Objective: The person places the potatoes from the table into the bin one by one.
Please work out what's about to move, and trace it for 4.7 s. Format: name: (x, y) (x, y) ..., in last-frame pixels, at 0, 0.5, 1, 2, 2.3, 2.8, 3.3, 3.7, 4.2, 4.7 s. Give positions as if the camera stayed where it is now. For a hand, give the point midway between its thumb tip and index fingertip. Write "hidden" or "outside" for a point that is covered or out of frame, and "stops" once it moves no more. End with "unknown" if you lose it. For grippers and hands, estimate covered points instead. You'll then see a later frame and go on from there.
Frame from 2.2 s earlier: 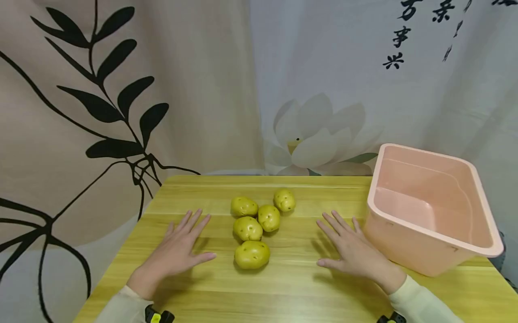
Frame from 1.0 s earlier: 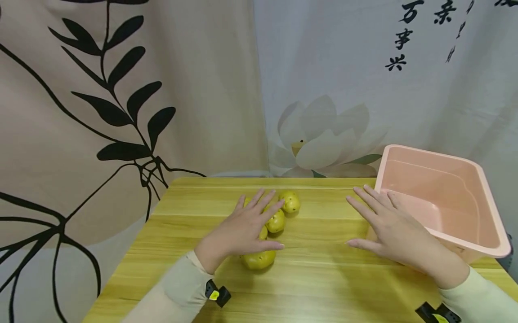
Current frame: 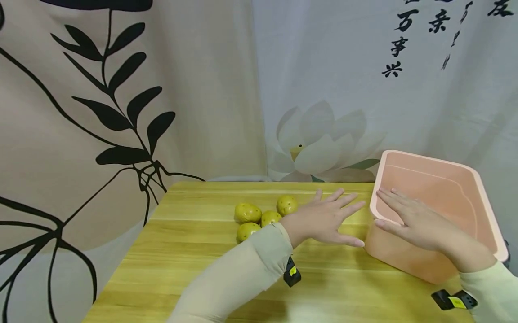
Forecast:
pink plastic bin: (433, 214) (425, 213) (406, 214) (391, 214) (391, 214) (391, 214) (387, 214) (380, 217) (365, 221) (349, 227)
left hand: (359, 222) (352, 218) (337, 206) (346, 204) (349, 201) (348, 198) (342, 199) (332, 201) (314, 206) (297, 211)
right hand: (371, 206) (365, 211) (351, 216) (385, 204) (400, 194) (406, 175) (403, 175) (398, 178) (385, 184) (371, 191)

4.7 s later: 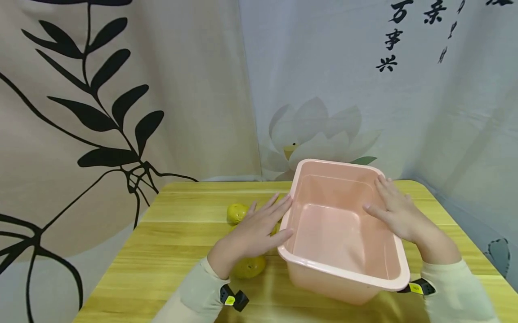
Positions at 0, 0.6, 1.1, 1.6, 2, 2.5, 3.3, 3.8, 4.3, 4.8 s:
pink plastic bin: (342, 229) (336, 233) (338, 237) (345, 241) (347, 242) (345, 243) (349, 242) stops
left hand: (287, 213) (279, 220) (281, 226) (284, 233) unknown
right hand: (365, 190) (359, 196) (359, 198) (360, 200) (357, 192) (352, 178) unknown

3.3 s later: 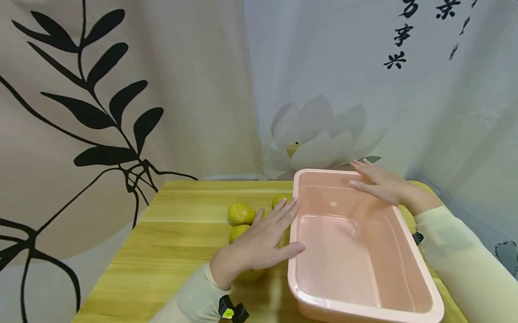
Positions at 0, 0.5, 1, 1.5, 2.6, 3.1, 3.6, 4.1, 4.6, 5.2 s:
yellow potato: (249, 272) (249, 272) (249, 272) (249, 272) (249, 272) (249, 272) (254, 268) (255, 268) (257, 263) (264, 249)
left hand: (296, 222) (297, 222) (293, 223) (265, 227) (256, 261) (257, 265) (258, 267) (259, 267) (260, 263) (269, 247)

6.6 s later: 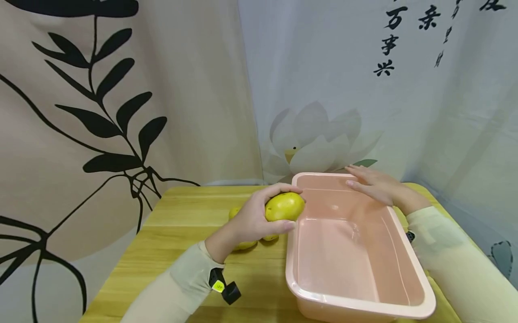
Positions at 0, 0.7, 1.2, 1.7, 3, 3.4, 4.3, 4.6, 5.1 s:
yellow potato: (284, 208) (315, 205) (331, 207) (346, 221) (340, 255) (319, 287) stops
left hand: (294, 207) (326, 204) (342, 210) (356, 225) (348, 263) (344, 264) (346, 262) (348, 261) (350, 259)

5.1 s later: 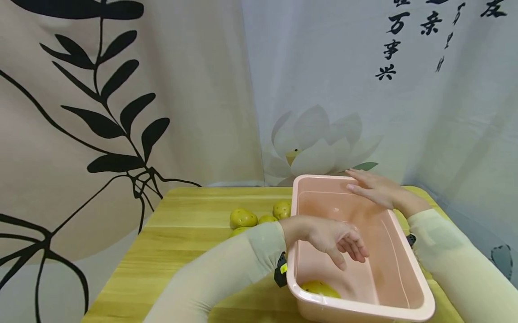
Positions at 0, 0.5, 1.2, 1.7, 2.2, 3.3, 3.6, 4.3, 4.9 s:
left hand: (350, 262) (352, 260) (341, 243) (327, 227) (308, 218) (261, 209) (252, 211) (243, 223) (241, 230)

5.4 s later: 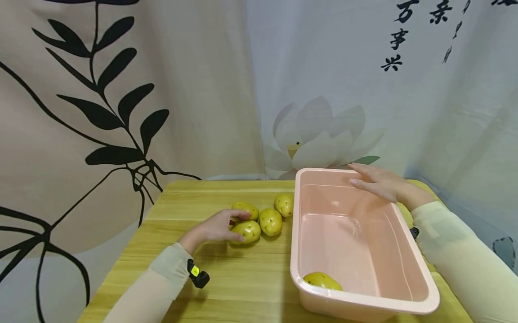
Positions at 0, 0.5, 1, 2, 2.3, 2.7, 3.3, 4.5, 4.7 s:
yellow potato: (246, 232) (248, 235) (250, 234) (251, 233) (250, 231) (249, 227) (249, 226) (255, 214) (257, 213)
left hand: (244, 226) (248, 231) (253, 233) (256, 234) (255, 232) (255, 226) (254, 218) (261, 206) (263, 204)

